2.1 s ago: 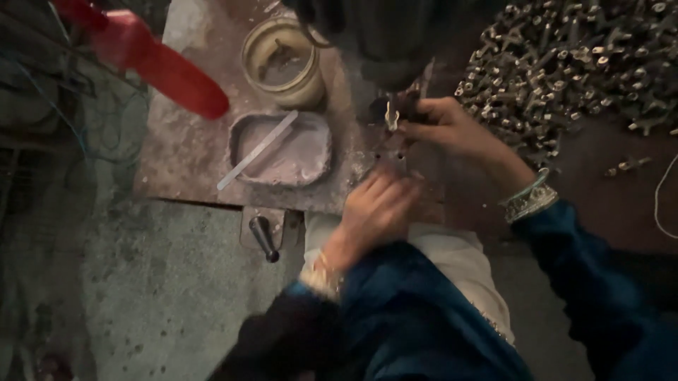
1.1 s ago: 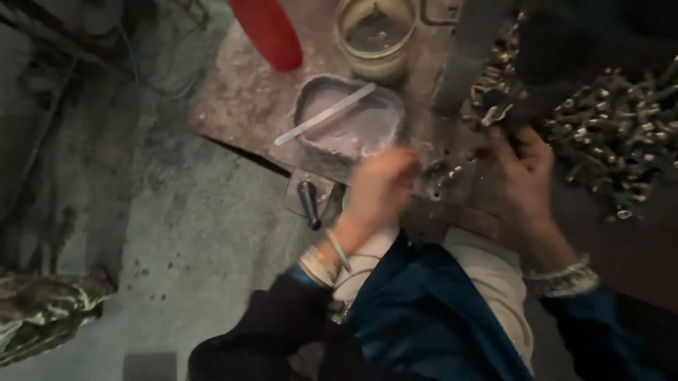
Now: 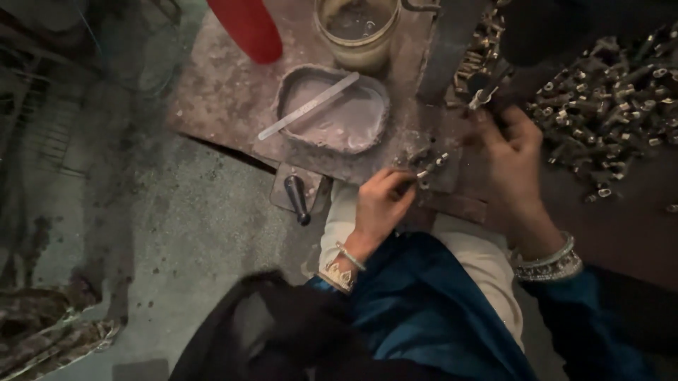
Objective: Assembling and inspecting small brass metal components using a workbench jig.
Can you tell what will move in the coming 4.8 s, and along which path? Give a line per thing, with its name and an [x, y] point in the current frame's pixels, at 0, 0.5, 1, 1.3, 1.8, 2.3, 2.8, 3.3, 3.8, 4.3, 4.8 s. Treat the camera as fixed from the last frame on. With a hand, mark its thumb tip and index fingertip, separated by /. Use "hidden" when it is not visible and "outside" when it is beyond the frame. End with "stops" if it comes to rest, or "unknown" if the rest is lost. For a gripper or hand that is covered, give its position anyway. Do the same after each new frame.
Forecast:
dark holder block: [487, 93] [489, 92] [492, 88] [489, 89] [487, 92] [470, 129] [462, 165] [493, 103] [500, 103] [492, 95] [493, 90]
brass valve body: [481, 98] [480, 94] [477, 89] [474, 93] [473, 94] [458, 133] [383, 43] hidden hidden hidden hidden
brass valve body: [434, 165] [434, 165] [434, 165] [434, 165] [434, 165] [434, 165] [454, 140] [478, 109] [480, 104] [457, 93] [452, 95]
left hand: [414, 186]/[413, 174] [439, 171]/[430, 156] [432, 155]/[429, 136] [434, 163]/[431, 140] [433, 152]/[426, 129] [429, 145]/[448, 122] [394, 89]/[391, 69] [467, 117]/[473, 89] [465, 118]/[480, 88] [476, 184]/[483, 170] [531, 164]/[523, 137]
right hand: [479, 115]/[477, 110] [482, 108]/[480, 111] [478, 107]/[472, 104] [477, 108]/[472, 96] [474, 109]/[467, 103] [466, 141]/[462, 128] [475, 186]/[467, 169] [481, 121]/[475, 105] [484, 111]/[481, 98] [479, 106]/[473, 100] [476, 109]/[470, 99]

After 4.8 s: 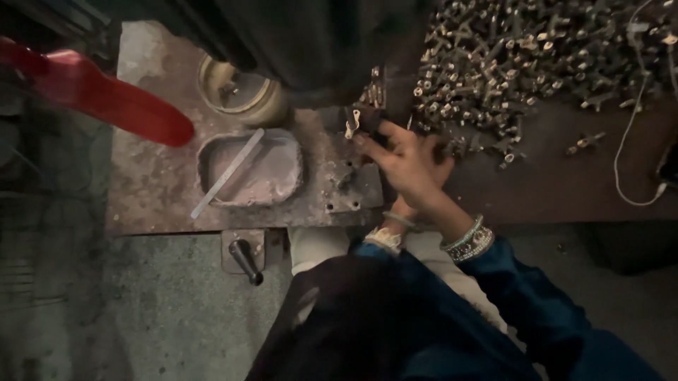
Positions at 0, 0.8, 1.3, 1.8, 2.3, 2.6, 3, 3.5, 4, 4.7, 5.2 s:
dark holder block: [368, 120] [366, 114] [364, 112] [365, 120] [368, 121] [360, 123] [361, 117] [367, 119] [366, 122] [374, 162] [377, 163]
brass valve body: [352, 124] [353, 124] [348, 118] [362, 126] [366, 127] [356, 128] [356, 121] [358, 122] [360, 130] [356, 168] hidden
brass valve body: hidden [385, 191] [352, 187] [352, 187] [352, 187] [352, 187] [352, 187] [352, 187] [352, 187] [341, 193] [333, 197]
small tapered metal pin: hidden hidden hidden [274, 195] [289, 193] [333, 209] hidden hidden hidden hidden hidden
left hand: [447, 157]/[431, 137] [372, 208]/[381, 184] [412, 191]/[417, 177] [268, 193]/[271, 186] [281, 199]/[283, 189] [329, 219]/[322, 210] [353, 207]/[348, 198] [334, 183]/[326, 170] [325, 203]/[317, 185] [339, 182]/[333, 164] [328, 188]/[321, 171]
right hand: [359, 141]/[353, 132] [368, 132]/[356, 121] [359, 132]/[354, 128] [367, 144]/[368, 137] [371, 143]/[376, 131] [361, 142]/[363, 144] [359, 133]/[355, 129] [363, 136]/[359, 133] [364, 143]/[362, 140] [379, 189]/[373, 177] [380, 178]/[386, 157]

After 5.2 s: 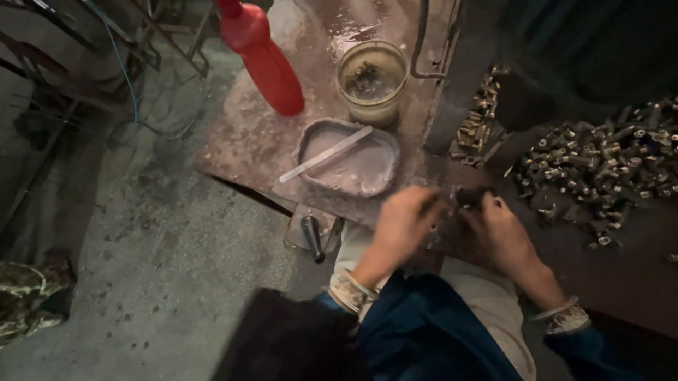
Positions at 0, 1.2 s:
dark holder block: [471, 199] [492, 153]
brass valve body: [441, 210] [476, 149]
left hand: [437, 200]/[437, 183] [522, 235]/[517, 218]
right hand: [470, 214]/[482, 196] [474, 165]/[470, 157]

